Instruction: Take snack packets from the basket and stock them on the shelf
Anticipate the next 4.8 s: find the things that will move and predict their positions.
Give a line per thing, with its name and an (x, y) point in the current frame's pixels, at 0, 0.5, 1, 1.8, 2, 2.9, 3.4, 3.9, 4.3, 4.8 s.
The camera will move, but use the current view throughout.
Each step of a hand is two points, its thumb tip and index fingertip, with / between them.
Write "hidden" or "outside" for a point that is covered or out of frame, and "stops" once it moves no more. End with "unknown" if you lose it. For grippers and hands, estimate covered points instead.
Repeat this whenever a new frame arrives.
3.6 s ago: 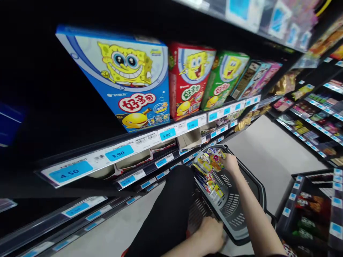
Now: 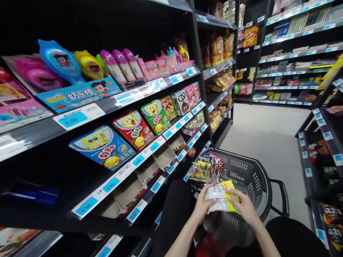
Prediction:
left hand: (218, 202)/(214, 186) (217, 198)/(213, 188) (215, 196)/(215, 190) (210, 193)/(208, 183) (213, 197)/(211, 187) (211, 191)/(209, 197) (210, 195)/(212, 190) (213, 192)/(210, 202) (212, 192)/(210, 203) (206, 186)/(211, 192)
right hand: (229, 197)/(227, 190) (231, 196)/(229, 192) (232, 195)/(230, 186) (233, 198)/(231, 191) (234, 198)/(231, 190) (234, 191)/(234, 194) (239, 195)/(239, 195) (235, 193)/(238, 199) (235, 193)/(238, 199) (242, 187)/(238, 193)

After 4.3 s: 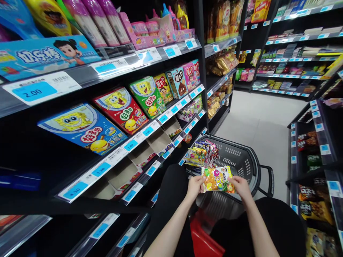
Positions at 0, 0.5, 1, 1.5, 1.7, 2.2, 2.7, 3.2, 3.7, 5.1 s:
left hand: (206, 176)/(204, 186) (201, 172)/(205, 177) (207, 180)/(204, 173) (205, 177)/(203, 180) (204, 176)/(206, 180) (207, 179)/(206, 174) (205, 176)/(204, 182) (207, 177)/(207, 176) (206, 178)/(207, 176) (211, 188)/(213, 180)
right hand: (227, 178)/(229, 183) (235, 173)/(230, 178) (227, 178)/(230, 173) (228, 177)/(230, 177) (237, 173)/(231, 176) (227, 178)/(228, 171) (228, 178)/(229, 178) (229, 179)/(230, 178) (229, 179)/(230, 178) (231, 177)/(230, 175)

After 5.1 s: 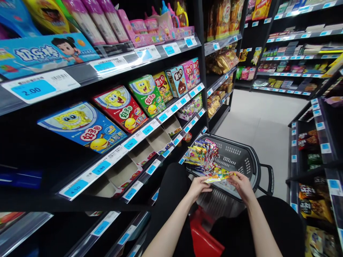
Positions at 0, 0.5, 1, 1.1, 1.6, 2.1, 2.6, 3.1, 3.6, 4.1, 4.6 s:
left hand: (210, 186)/(212, 178) (209, 179)/(207, 184) (210, 179)/(210, 182) (210, 179)/(211, 180) (210, 178)/(209, 181) (210, 179)/(205, 173) (207, 176)/(205, 180) (206, 177)/(203, 174) (208, 177)/(206, 181) (204, 176)/(206, 179) (208, 180)/(206, 177)
right hand: (230, 176)/(229, 173) (230, 175)/(231, 181) (231, 174)/(234, 182) (231, 174)/(231, 180) (232, 173)/(230, 175) (229, 176)/(231, 167) (228, 176)/(228, 176) (228, 176)/(231, 166) unknown

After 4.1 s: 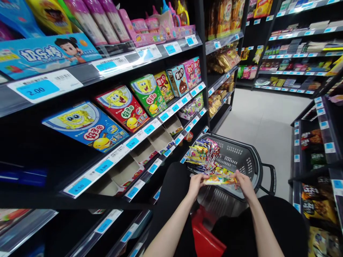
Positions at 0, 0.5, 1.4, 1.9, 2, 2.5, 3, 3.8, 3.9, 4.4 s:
left hand: (206, 175)/(208, 178) (209, 179)/(207, 176) (208, 177)/(203, 171) (210, 181)/(211, 175) (209, 177)/(210, 178) (207, 174)/(206, 180) (208, 175)/(206, 177) (206, 175)/(206, 178) (206, 174)/(207, 176) (210, 177)/(207, 174)
right hand: (234, 172)/(230, 178) (228, 176)/(229, 176) (229, 175)/(231, 172) (233, 176)/(232, 172) (232, 175)/(232, 174) (233, 173)/(230, 175) (229, 177)/(227, 174) (230, 174)/(230, 175) (233, 173)/(231, 175) (227, 178)/(224, 174)

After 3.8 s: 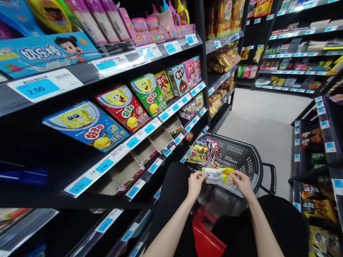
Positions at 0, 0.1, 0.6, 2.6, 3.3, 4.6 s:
yellow candy packet: (219, 176) (218, 173) (220, 177) (191, 155) (191, 155) hidden
purple grape candy packet: hidden hidden hidden (193, 110) (206, 167) (215, 176)
left hand: (206, 175)/(206, 178) (206, 174)/(207, 176) (210, 177)/(207, 174) (217, 202)/(220, 195) (196, 168)/(198, 158) (205, 174)/(208, 175)
right hand: (230, 174)/(230, 174) (234, 173)/(231, 174) (227, 177)/(224, 173) (192, 107)/(193, 105) (216, 159)/(217, 158) (225, 172)/(227, 175)

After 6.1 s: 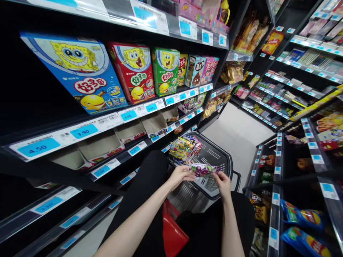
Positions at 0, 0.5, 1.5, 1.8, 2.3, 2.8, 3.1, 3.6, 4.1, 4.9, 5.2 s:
purple grape candy packet: (204, 170) (198, 170) (198, 171) (199, 172) (198, 176) (198, 176) (198, 177) (198, 169) (199, 170) stops
left hand: (193, 172)/(194, 171) (191, 166)/(192, 167) (188, 166)/(186, 172) (187, 167)/(185, 172) (192, 171)/(189, 169) (191, 169)/(185, 172) (189, 169)/(186, 172) (190, 167)/(190, 169) (189, 166)/(187, 170) (192, 171)/(190, 167) (193, 173)/(190, 163)
right hand: (213, 174)/(214, 176) (209, 172)/(208, 172) (205, 173)/(204, 169) (206, 175)/(207, 179) (209, 176)/(211, 173) (205, 174)/(205, 172) (206, 175)/(206, 174) (216, 172)/(209, 173) (207, 173)/(209, 173) (214, 174)/(212, 171) (211, 172)/(217, 165)

